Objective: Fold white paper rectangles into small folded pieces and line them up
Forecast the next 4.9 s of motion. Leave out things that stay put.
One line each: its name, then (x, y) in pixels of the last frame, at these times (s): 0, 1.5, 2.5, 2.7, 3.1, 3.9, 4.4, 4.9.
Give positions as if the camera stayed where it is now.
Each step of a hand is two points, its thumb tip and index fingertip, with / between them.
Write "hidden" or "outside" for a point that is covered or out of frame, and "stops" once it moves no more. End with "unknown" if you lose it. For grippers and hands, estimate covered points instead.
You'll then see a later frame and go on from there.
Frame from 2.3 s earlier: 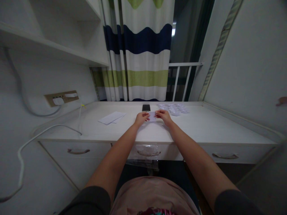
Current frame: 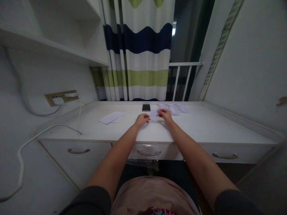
white folded paper: (153, 115) (151, 117) (151, 117) (151, 118) (152, 119) (150, 120) stops
left hand: (150, 119)/(150, 118) (153, 118)/(149, 115) (147, 114)/(149, 113) (145, 113)/(148, 112) (145, 114)/(148, 114) (149, 115)/(149, 114) (147, 115)/(147, 115) (146, 115)/(146, 116)
right hand: (156, 110)/(158, 111) (154, 113)/(154, 112) (155, 115)/(154, 113) (155, 116)/(153, 113) (155, 116)/(153, 113) (152, 117)/(152, 115) (151, 116)/(151, 116) (151, 116)/(149, 116)

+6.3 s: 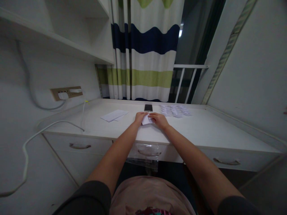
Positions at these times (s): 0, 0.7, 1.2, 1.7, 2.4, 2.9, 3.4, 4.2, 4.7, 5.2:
left hand: (149, 113)/(148, 115) (150, 112)/(148, 115) (150, 113)/(149, 115) (151, 112)/(145, 108) (153, 118)/(152, 115) (153, 119)/(153, 116) (154, 120)/(154, 117) (154, 121)/(154, 117) (154, 121)/(154, 118) (154, 119)/(153, 116)
right hand: (152, 119)/(147, 117) (152, 118)/(148, 117) (151, 116)/(150, 116) (153, 116)/(153, 115) stops

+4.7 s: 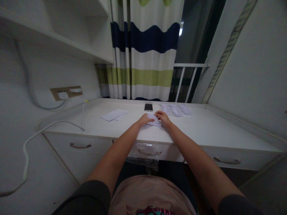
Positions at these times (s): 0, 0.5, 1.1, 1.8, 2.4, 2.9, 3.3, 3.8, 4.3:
left hand: (155, 121)/(155, 118) (154, 119)/(154, 115) (153, 118)/(152, 115) (152, 117)/(151, 114) (151, 116)/(150, 113) (151, 115)/(150, 112) (152, 116)/(151, 113) (155, 117)/(154, 115) (153, 114)/(155, 112)

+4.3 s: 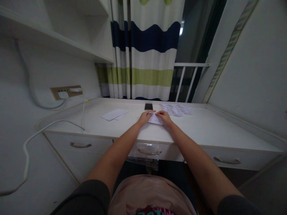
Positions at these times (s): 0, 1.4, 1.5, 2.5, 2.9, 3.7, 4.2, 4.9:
left hand: (153, 114)/(155, 111) (155, 112)/(157, 112) (154, 110)/(156, 113) (156, 115)/(154, 118) (157, 117)/(153, 119) (157, 118)/(154, 120) (158, 119)/(153, 121) (157, 117)/(153, 121)

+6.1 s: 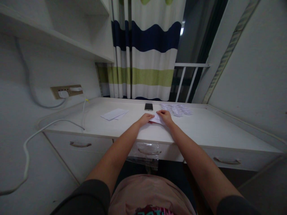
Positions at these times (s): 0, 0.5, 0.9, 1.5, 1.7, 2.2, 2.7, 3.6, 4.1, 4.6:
white folded paper: (157, 119) (157, 118) (157, 118) (156, 120) (156, 120) (153, 114) stops
left hand: (157, 115)/(154, 120) (156, 115)/(156, 118) (155, 114)/(156, 117) (158, 118)/(153, 121) (158, 119)/(153, 121) (152, 114)/(153, 114) (150, 113)/(147, 108) (150, 112)/(150, 111) stops

